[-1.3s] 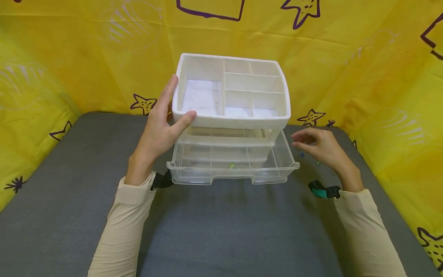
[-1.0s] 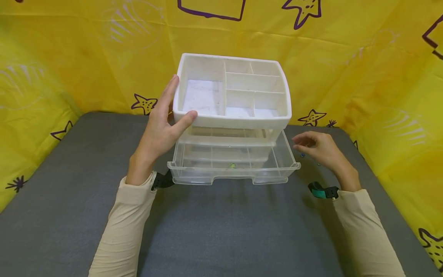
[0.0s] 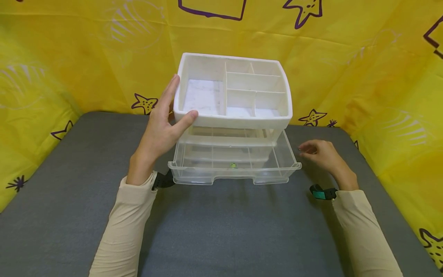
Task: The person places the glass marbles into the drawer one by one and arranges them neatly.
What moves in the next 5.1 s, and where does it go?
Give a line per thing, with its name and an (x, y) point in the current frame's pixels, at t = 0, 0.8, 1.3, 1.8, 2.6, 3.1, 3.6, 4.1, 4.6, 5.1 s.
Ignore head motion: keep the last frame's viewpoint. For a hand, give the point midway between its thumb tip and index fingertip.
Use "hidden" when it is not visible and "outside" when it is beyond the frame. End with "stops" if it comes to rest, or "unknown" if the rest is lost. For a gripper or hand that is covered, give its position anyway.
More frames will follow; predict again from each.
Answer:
blue glass marble: (303, 155) (303, 155) (302, 157) (301, 157) (302, 149) (303, 144) (302, 141) (303, 139) (304, 137) (305, 135)
right hand: (299, 153) (300, 156) (300, 160) (299, 159) (300, 150) (299, 146) (299, 143) (300, 142) (302, 140) (303, 138)

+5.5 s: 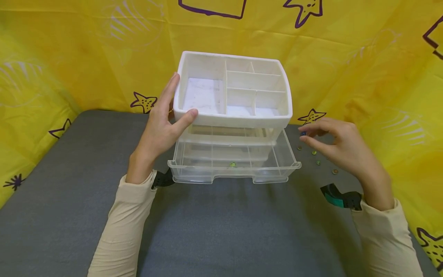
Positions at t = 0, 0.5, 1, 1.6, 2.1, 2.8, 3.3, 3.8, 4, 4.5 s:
blue glass marble: (303, 133) (295, 137) (278, 142) (257, 149) (245, 154) (242, 160) (240, 162) stops
right hand: (301, 138) (294, 143) (276, 148) (253, 156) (241, 160) (239, 166) (238, 165) (240, 160) (244, 156) (254, 152)

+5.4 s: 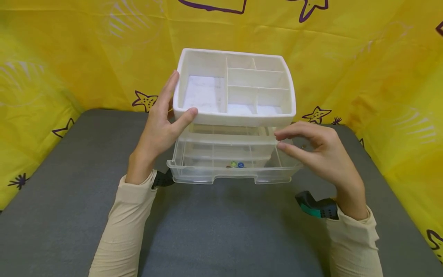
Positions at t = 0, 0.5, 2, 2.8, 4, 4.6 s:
right hand: (278, 146) (293, 139) (297, 139) (298, 143) (297, 149) (298, 150)

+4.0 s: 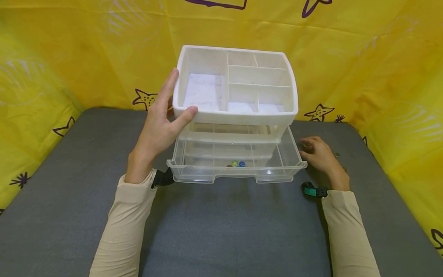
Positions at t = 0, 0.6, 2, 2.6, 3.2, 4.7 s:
amber glass marble: (305, 148) (305, 148) (303, 152) (303, 149) (304, 145) (306, 133)
right hand: (299, 147) (300, 149) (301, 152) (300, 150) (300, 146) (303, 136)

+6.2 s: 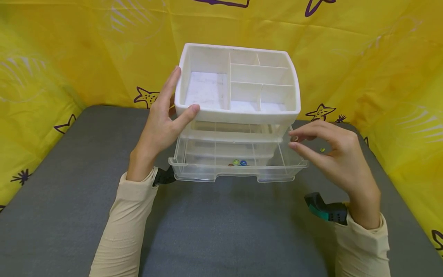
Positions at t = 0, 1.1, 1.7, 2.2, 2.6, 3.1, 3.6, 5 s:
amber glass marble: (294, 138) (266, 148) (252, 150) (250, 155) (249, 158) (248, 162) stops
right hand: (289, 144) (262, 156) (249, 157) (247, 161) (245, 163) (244, 162) (249, 151) (299, 144)

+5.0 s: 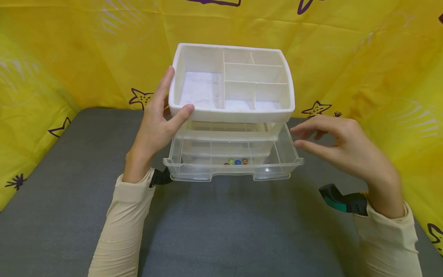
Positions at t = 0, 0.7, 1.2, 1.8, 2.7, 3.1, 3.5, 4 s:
right hand: (294, 142) (307, 156) (310, 157) (315, 156) (320, 156) (321, 158) stops

